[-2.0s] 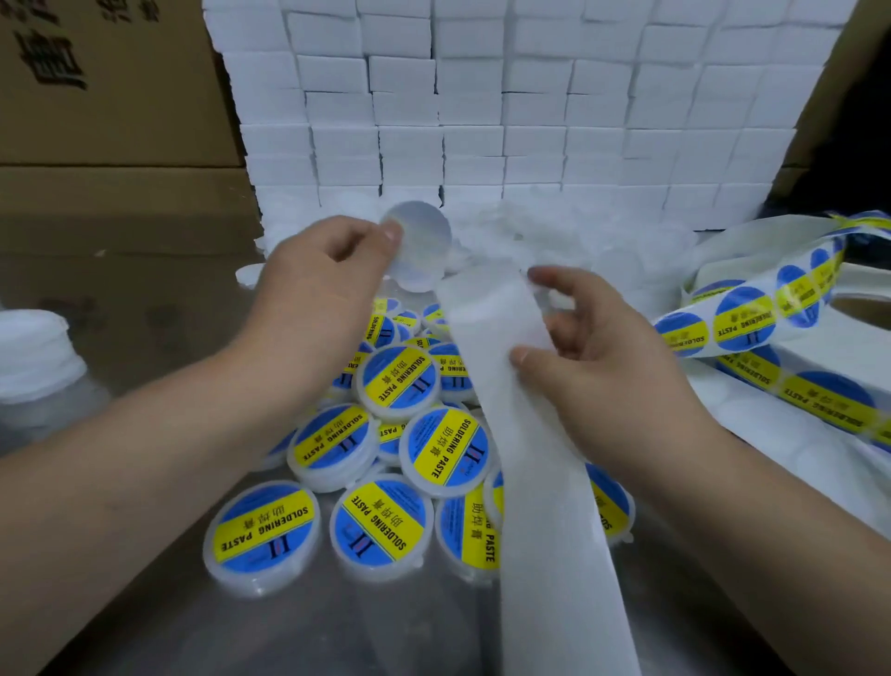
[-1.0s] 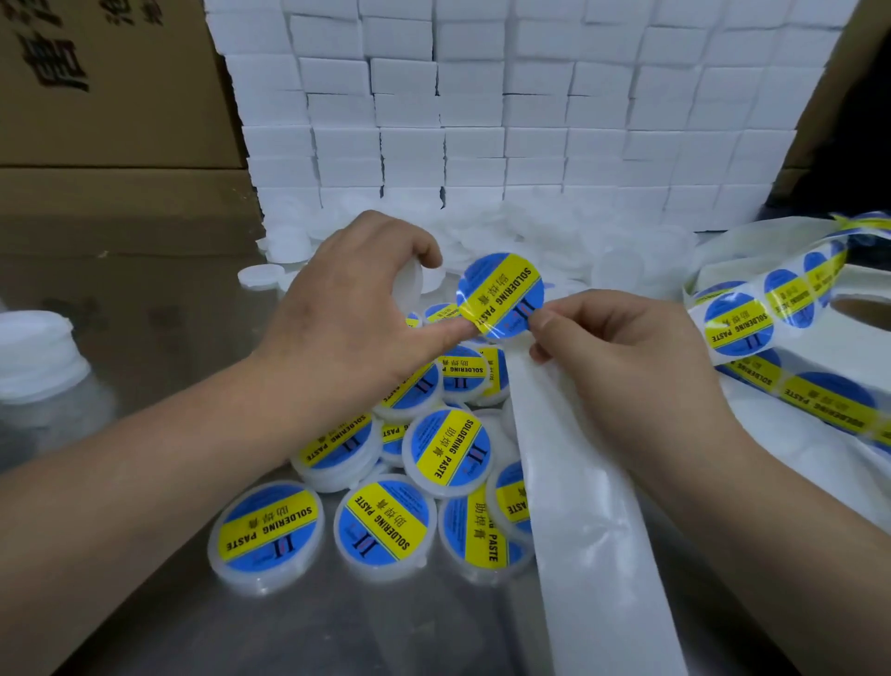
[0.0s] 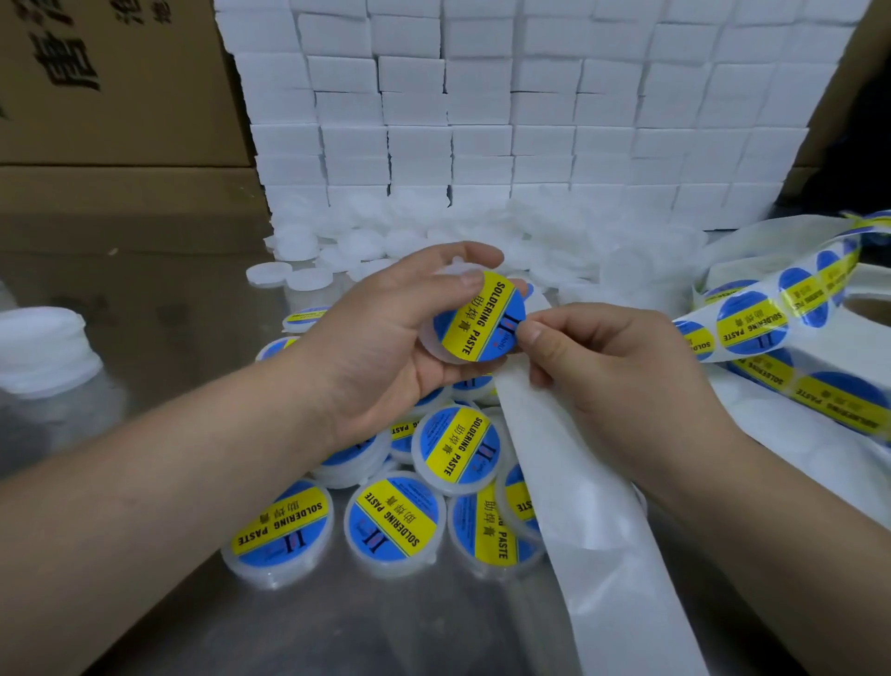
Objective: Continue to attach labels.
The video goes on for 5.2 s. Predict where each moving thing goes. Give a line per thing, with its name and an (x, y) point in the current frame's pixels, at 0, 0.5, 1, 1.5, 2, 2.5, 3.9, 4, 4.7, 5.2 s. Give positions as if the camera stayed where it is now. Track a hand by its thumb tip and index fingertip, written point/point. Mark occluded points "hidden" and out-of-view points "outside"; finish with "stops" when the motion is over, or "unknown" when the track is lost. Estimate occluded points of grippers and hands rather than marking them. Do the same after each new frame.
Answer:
label backing strip: (574, 474) (576, 475) (576, 475) (575, 477) (576, 479) (582, 467) (536, 423) (552, 437) (580, 427) (569, 428)
round white plastic container: (465, 311) (468, 310) (470, 311) (472, 313) (479, 315) (473, 295) (455, 374) stops
round blue and yellow label: (479, 316) (480, 320) (483, 321) (484, 322) (492, 324) (482, 302) (456, 373) stops
left hand: (483, 284)/(511, 260) (500, 309)/(516, 262) (502, 307)/(521, 267) (503, 311)/(527, 271) (507, 316)/(542, 269) (500, 270)/(517, 224) (477, 288)/(504, 247) (499, 315)/(530, 276) (414, 257)/(425, 252) (438, 249)/(432, 261)
right hand: (506, 315)/(509, 358) (507, 319)/(507, 360) (510, 316)/(510, 361) (508, 318)/(518, 372) (511, 317)/(519, 367) (533, 270)/(539, 361) (621, 244)/(584, 307) (588, 256)/(515, 323) (572, 329)/(556, 254) (563, 329)/(554, 263)

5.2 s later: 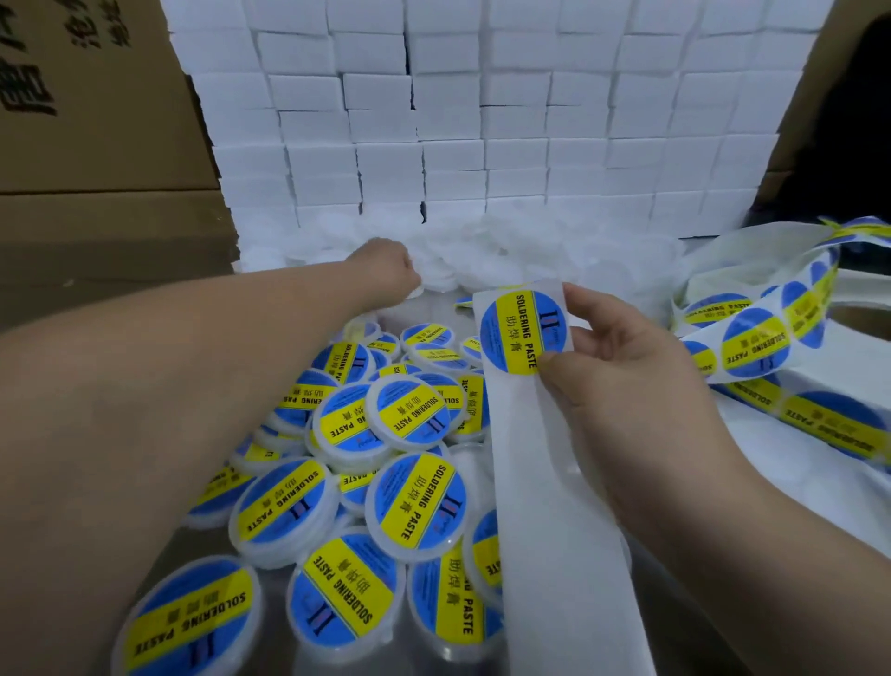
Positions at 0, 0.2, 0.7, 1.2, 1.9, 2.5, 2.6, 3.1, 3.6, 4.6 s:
label backing strip: (543, 467) (538, 473) (539, 510) (513, 512) (541, 515) (560, 525) (563, 525) (572, 531) (550, 535) (551, 542)
round white plastic container: (412, 291) (392, 234) (456, 313) (436, 338) (407, 319) (380, 302) (389, 305) (361, 290) (434, 333) (441, 343)
round blue and yellow label: (523, 332) (516, 329) (511, 323) (472, 337) (426, 275) (480, 316) (484, 328) (472, 314) (446, 341) (445, 349)
left hand: (409, 269)/(404, 281) (398, 206)/(403, 215) (516, 302)/(503, 291) (498, 348)/(498, 305) (407, 229)/(414, 272) (488, 322)/(446, 260) (478, 340)/(438, 269) (360, 235)/(421, 238) (410, 259)/(473, 273) (477, 322)/(500, 279)
right hand: (533, 357)/(520, 286) (519, 346)/(508, 318) (497, 335)/(474, 313) (486, 414)/(447, 296) (525, 354)/(536, 231) (541, 330)/(486, 354) (516, 296)/(500, 362) (490, 321)/(486, 369) (464, 343)/(445, 374) (465, 342)/(458, 402)

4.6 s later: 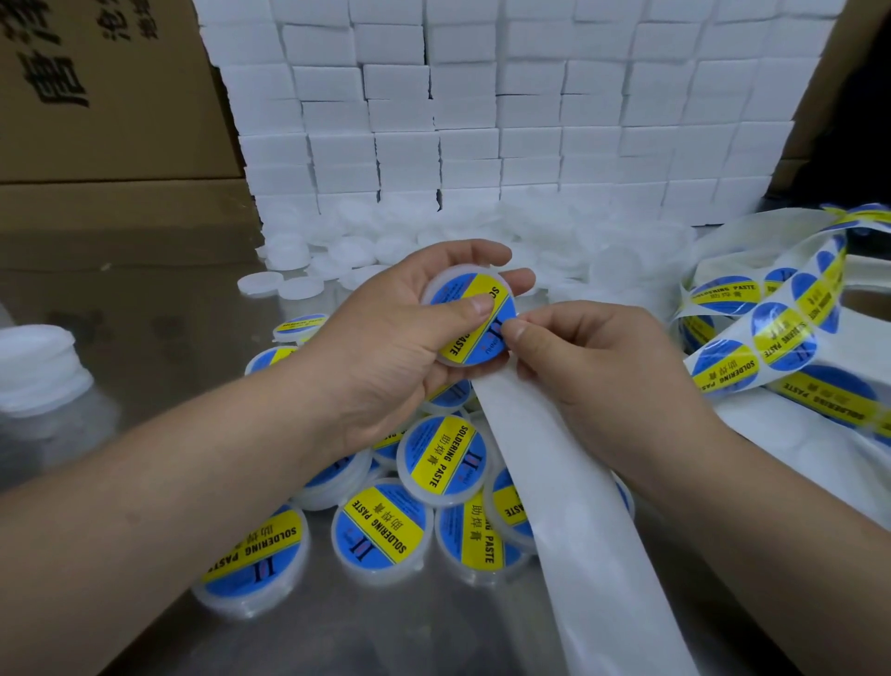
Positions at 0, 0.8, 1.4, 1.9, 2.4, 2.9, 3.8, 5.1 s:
label backing strip: (564, 481) (557, 485) (567, 478) (563, 465) (484, 423) (602, 461) (539, 434) (556, 465)
round white plastic container: (466, 314) (485, 329) (408, 341) hidden hidden hidden hidden hidden
round blue and yellow label: (471, 318) (487, 329) (410, 338) hidden hidden hidden hidden hidden
round blue and yellow label: hidden hidden hidden hidden hidden (582, 295) (541, 316) hidden
left hand: (498, 295)/(521, 255) (495, 264)/(527, 255) (402, 295)/(422, 290) (510, 358)/(542, 293) (424, 219)/(449, 183) (537, 377)/(582, 352) (370, 283)/(367, 274) (534, 325)/(523, 316)
right hand: (488, 312)/(485, 360) (498, 311)/(491, 345) (558, 273)/(519, 329) (564, 278)/(542, 275) (589, 265)/(565, 357) (571, 247)/(529, 290) (535, 353)/(521, 306) (514, 329)/(485, 321)

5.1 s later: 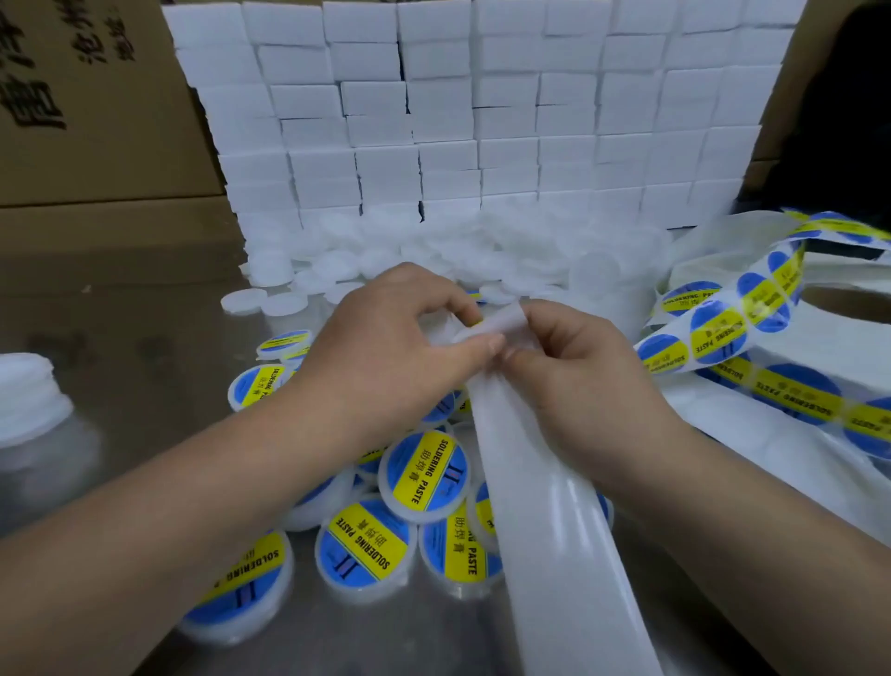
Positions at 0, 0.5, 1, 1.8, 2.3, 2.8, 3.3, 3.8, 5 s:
label backing strip: (536, 474) (546, 475) (552, 474) (555, 478) (569, 479) (547, 485) (547, 485) (545, 486) (543, 499)
round white plastic container: (440, 328) hidden hidden (378, 294) (379, 282) (410, 282) (426, 300) (432, 308) (470, 343)
round blue and yellow label: hidden (467, 284) (429, 251) (467, 297) (495, 287) (448, 308) (440, 308) (437, 310) (470, 340)
left hand: (507, 337)/(497, 329) (452, 263)/(447, 291) (400, 220)/(385, 276) (453, 271)/(401, 280) (438, 302)/(388, 258) (423, 258)/(453, 227) (442, 281)/(471, 249) (472, 308)/(480, 258) (484, 277)/(501, 301)
right hand: (491, 341)/(462, 335) (498, 358)/(455, 306) (531, 345)/(478, 299) (513, 306)/(477, 324) (516, 293)/(512, 313) (470, 320)/(469, 341) (480, 352)/(440, 326) (480, 356)/(438, 331) (502, 305)/(490, 352)

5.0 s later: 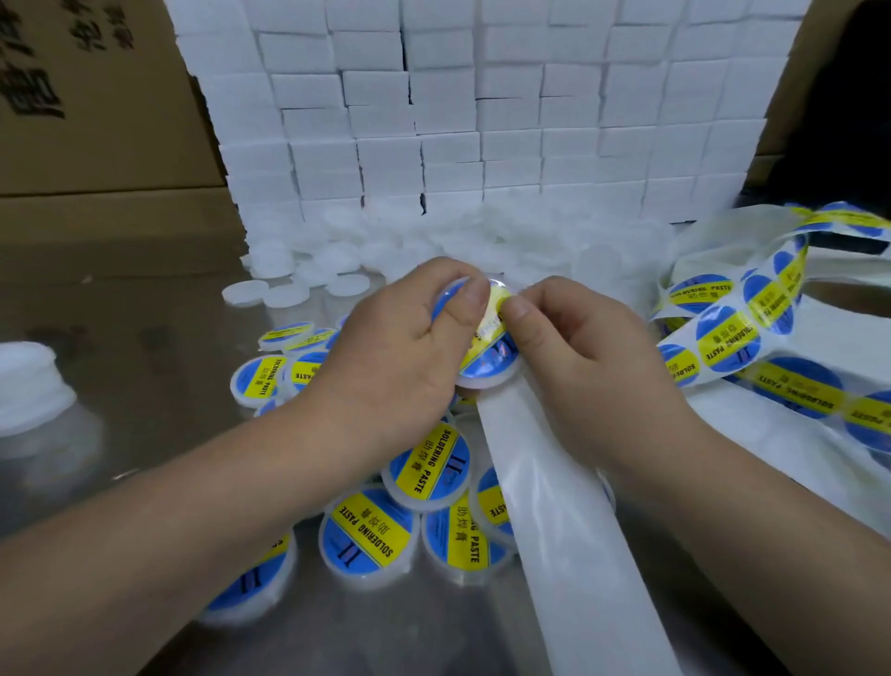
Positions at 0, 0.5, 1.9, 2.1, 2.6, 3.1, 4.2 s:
label backing strip: (546, 488) (549, 472) (434, 432) (471, 436) (545, 436) (528, 444) (540, 459)
round white plastic container: (475, 332) (408, 318) hidden hidden (388, 353) stops
round blue and yellow label: (475, 329) (410, 314) hidden hidden (388, 350) stops
round white plastic container: (285, 295) (285, 295) (285, 295) (285, 295) (285, 295) (285, 295) (419, 289)
round blue and yellow label: hidden hidden (446, 283) (461, 291) (532, 282) (508, 293) (489, 278)
left hand: (490, 266)/(505, 291) (396, 253)/(389, 311) (455, 274)/(469, 204) (491, 284)/(500, 203) (326, 170)/(344, 172) (288, 303)/(280, 307) (455, 274)/(493, 259)
right hand: (507, 295)/(494, 342) (537, 282)/(499, 304) (584, 241)/(535, 287) (499, 280)/(467, 316) (531, 333)/(509, 312) (520, 352)/(483, 302) (495, 328)/(482, 265)

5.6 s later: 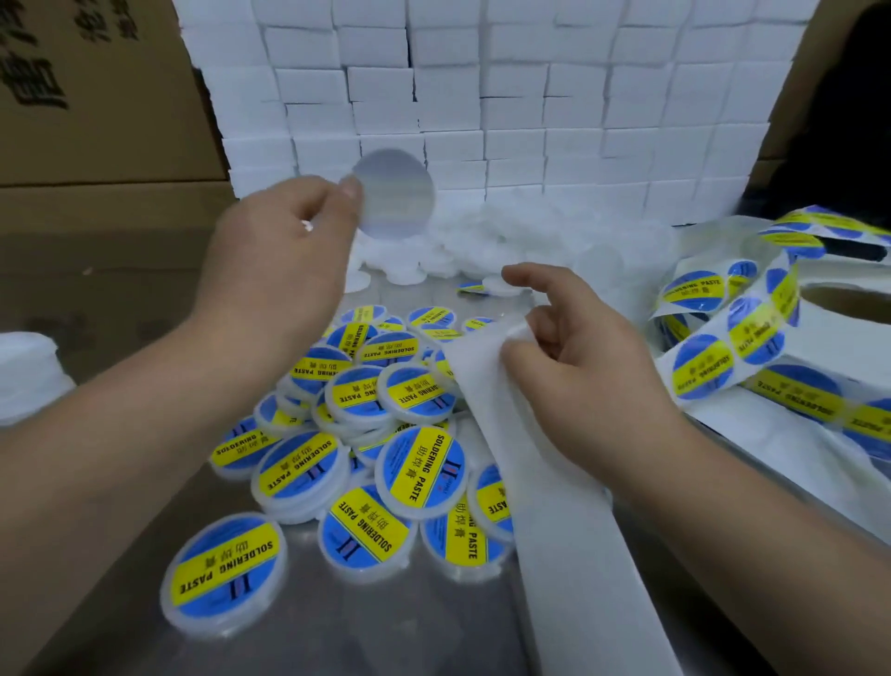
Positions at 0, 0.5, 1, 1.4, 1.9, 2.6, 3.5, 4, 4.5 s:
label backing strip: (543, 481) (551, 481) (562, 486) (550, 488) (530, 487) (528, 496) (540, 497) (541, 492) (532, 504)
round white plastic container: hidden (358, 270) (378, 296) (398, 282) (408, 307) (418, 326) (429, 327) (401, 277) (463, 345)
round blue and yellow label: (391, 195) (441, 268) (472, 312) (469, 311) (441, 339) (430, 328) (438, 329) (410, 276) (465, 342)
left hand: (357, 173)/(362, 230) (408, 239)/(392, 257) (453, 306)/(414, 279) (441, 321)/(434, 267) (414, 244)/(456, 239) (444, 293)/(477, 267) (470, 323)/(491, 277) (448, 248)/(435, 214) (474, 278)/(483, 311)
right hand: (508, 337)/(485, 269) (522, 343)/(487, 362) (493, 313)/(486, 331) (488, 327)/(490, 353) (462, 352)/(465, 379) (458, 351)/(444, 365) (462, 345)/(455, 371) (491, 308)/(489, 368) (471, 315)/(479, 354)

